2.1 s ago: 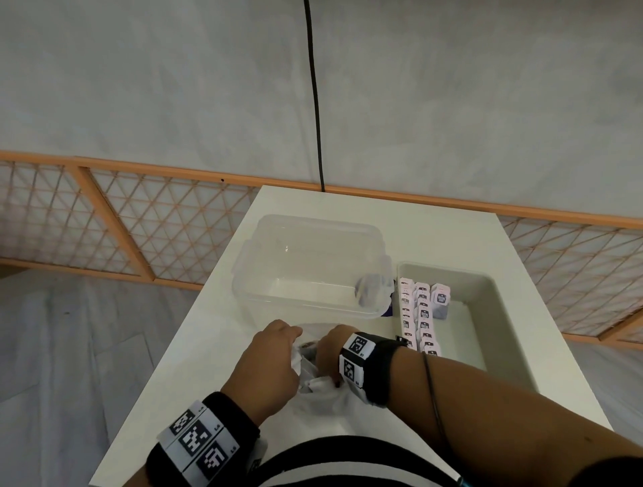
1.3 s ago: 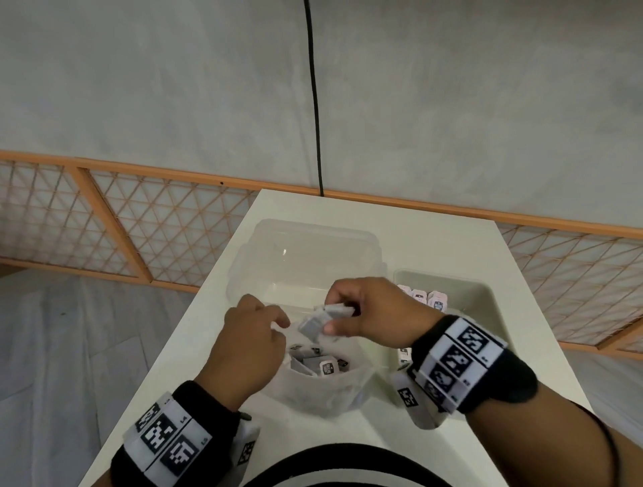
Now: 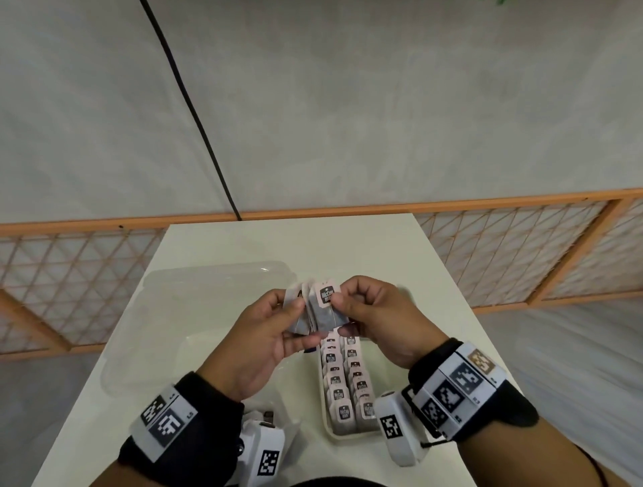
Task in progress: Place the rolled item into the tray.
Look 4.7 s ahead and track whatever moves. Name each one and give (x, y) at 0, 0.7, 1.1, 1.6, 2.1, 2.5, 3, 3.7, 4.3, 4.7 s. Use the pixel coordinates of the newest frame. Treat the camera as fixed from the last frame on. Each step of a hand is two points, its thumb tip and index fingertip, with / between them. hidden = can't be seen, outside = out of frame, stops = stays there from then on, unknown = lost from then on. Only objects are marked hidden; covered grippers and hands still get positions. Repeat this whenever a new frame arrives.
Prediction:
rolled sachet with pink tag: (327, 304) (378, 291) (369, 332) (366, 329) (368, 329) (369, 328) hidden hidden hidden hidden
rolled sachet with pink tag: hidden (297, 302) (298, 304) (301, 307) (308, 304) (366, 299) (371, 340) (372, 338) (372, 338) hidden
rolled sachet with pink tag: hidden hidden hidden hidden hidden (295, 310) (291, 312) (298, 309) (371, 316) (372, 346)
left hand: (302, 298)/(312, 299) (289, 306)/(296, 303) (288, 309)/(296, 305) (288, 313)/(298, 309) (297, 310)/(304, 305) (300, 313)/(303, 309) (295, 316)/(300, 312) (298, 315)/(302, 303) (308, 323)/(305, 305) (301, 323)/(300, 308)
right hand: (330, 299)/(337, 304) (381, 287)/(384, 291) (373, 345)/(378, 341) (369, 350)/(378, 335) (333, 294)/(334, 306) (370, 298)/(373, 302) (381, 359)/(382, 341) (336, 300)/(342, 311) (380, 322)/(384, 325) (394, 356)/(380, 321)

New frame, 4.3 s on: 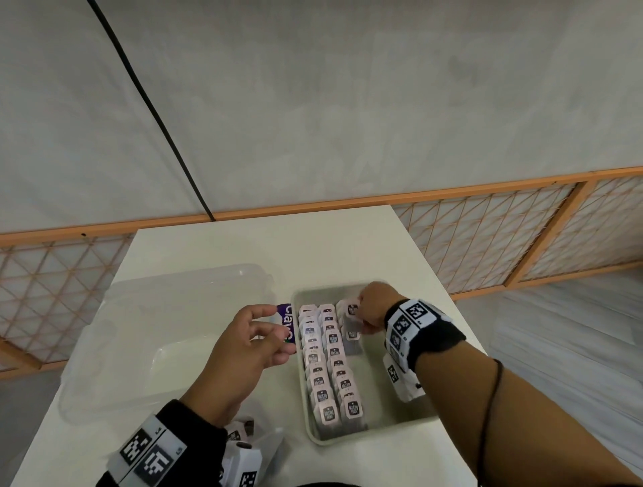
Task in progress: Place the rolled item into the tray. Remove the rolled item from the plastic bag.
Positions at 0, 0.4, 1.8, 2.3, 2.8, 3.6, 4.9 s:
clear plastic bag: (253, 435) (253, 435) (218, 469) (205, 462) (213, 463) (264, 444) (264, 444)
rolled sachet with pink tag: (351, 314) (354, 344) (335, 369) (335, 369) (335, 369) hidden hidden
rolled sachet with pink tag: hidden hidden hidden hidden hidden (174, 436) (359, 364)
rolled sachet with pink tag: hidden hidden hidden hidden hidden (236, 392) (262, 368)
left hand: (283, 328)/(279, 309) (276, 329)/(275, 313) outside/(158, 418) outside/(155, 422) (153, 481)/(155, 415) (235, 369)/(242, 343) (277, 334)/(282, 334)
right hand: (360, 320)/(363, 323) (376, 353)/(360, 318) (191, 472)/(194, 448) outside/(187, 449) outside/(187, 473) (231, 343)/(239, 319) (376, 351)/(374, 340)

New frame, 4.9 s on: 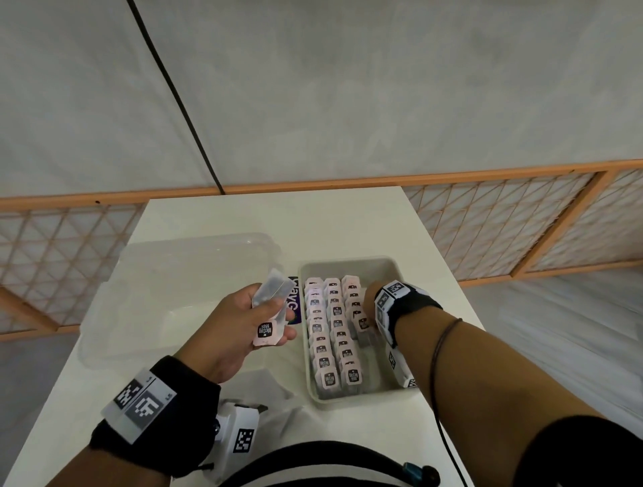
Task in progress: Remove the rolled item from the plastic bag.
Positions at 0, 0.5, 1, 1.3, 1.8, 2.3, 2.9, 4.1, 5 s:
rolled sachet with pink tag: (272, 288) (274, 288) (283, 291) (295, 292) (306, 290) (302, 281) (310, 287) (361, 335) (365, 335)
rolled sachet with pink tag: (268, 327) (268, 329) (277, 332) (285, 331) (284, 325) (285, 323) (283, 325) (287, 324) (300, 332)
left hand: (284, 297)/(289, 298) (285, 297)/(291, 298) (287, 303)/(299, 299) (302, 298)/(308, 298) (303, 296)/(312, 289) (303, 286)/(308, 291) (297, 283)/(305, 300) (285, 324)/(293, 289) (317, 326)/(306, 274)

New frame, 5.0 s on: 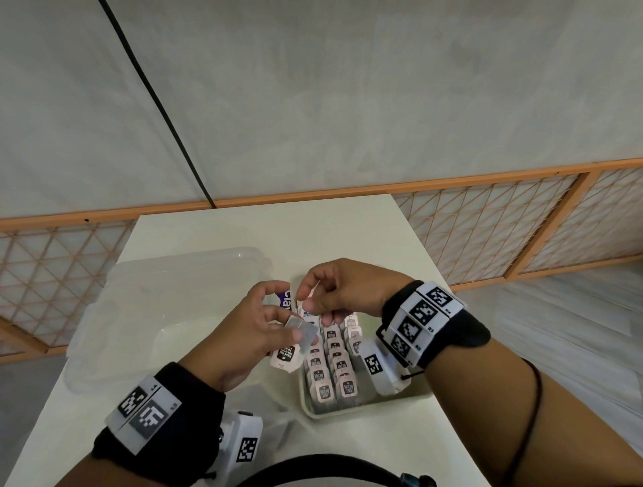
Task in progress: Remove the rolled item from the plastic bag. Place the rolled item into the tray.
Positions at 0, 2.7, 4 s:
clear plastic bag: (263, 420) (263, 420) (201, 471)
rolled sachet with pink tag: (292, 346) (363, 362) (363, 362)
left hand: (307, 341)/(296, 287) (225, 339)/(229, 331) (166, 459)/(182, 399)
right hand: (303, 309)/(300, 302) (353, 311)/(357, 311) (191, 464)/(197, 437)

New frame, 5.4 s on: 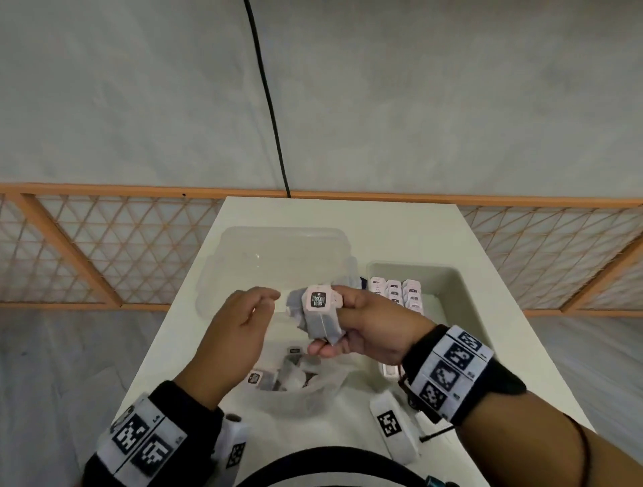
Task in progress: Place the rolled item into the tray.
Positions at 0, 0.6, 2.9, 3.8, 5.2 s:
rolled sachet with pink tag: (320, 309) (390, 281) hidden (444, 347) hidden
rolled sachet with pink tag: hidden hidden (394, 264) (440, 282) hidden
bunch of pink-tagged sachets: (301, 306) (363, 278) (351, 273) (366, 276) (360, 276)
left hand: (272, 301)/(282, 298) (380, 285)/(387, 279) (371, 282)/(373, 277) (383, 287)/(382, 275) (377, 285)/(377, 273)
right hand: (314, 321)/(296, 306) (383, 280)/(387, 267) unknown

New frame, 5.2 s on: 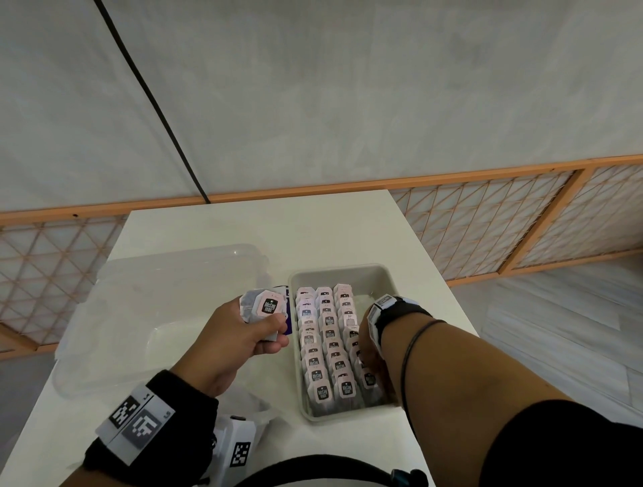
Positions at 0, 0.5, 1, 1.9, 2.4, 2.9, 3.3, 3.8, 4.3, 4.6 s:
rolled sachet with pink tag: hidden hidden hidden (302, 284) (283, 290) (299, 274) (297, 288) (297, 295) (359, 288) (358, 290)
bunch of pink-tagged sachets: (262, 307) (265, 310) (272, 309) (256, 291) (262, 280) (263, 282) (258, 273) (267, 279) (268, 288) (258, 290)
left hand: (283, 314)/(283, 299) (280, 316)/(284, 302) (274, 311)/(283, 296) (267, 292)/(254, 270) (277, 286)/(267, 256) (277, 280)/(271, 251) (286, 279)/(270, 247) (294, 283)/(285, 249) (287, 291)/(280, 268) (276, 292)/(271, 270)

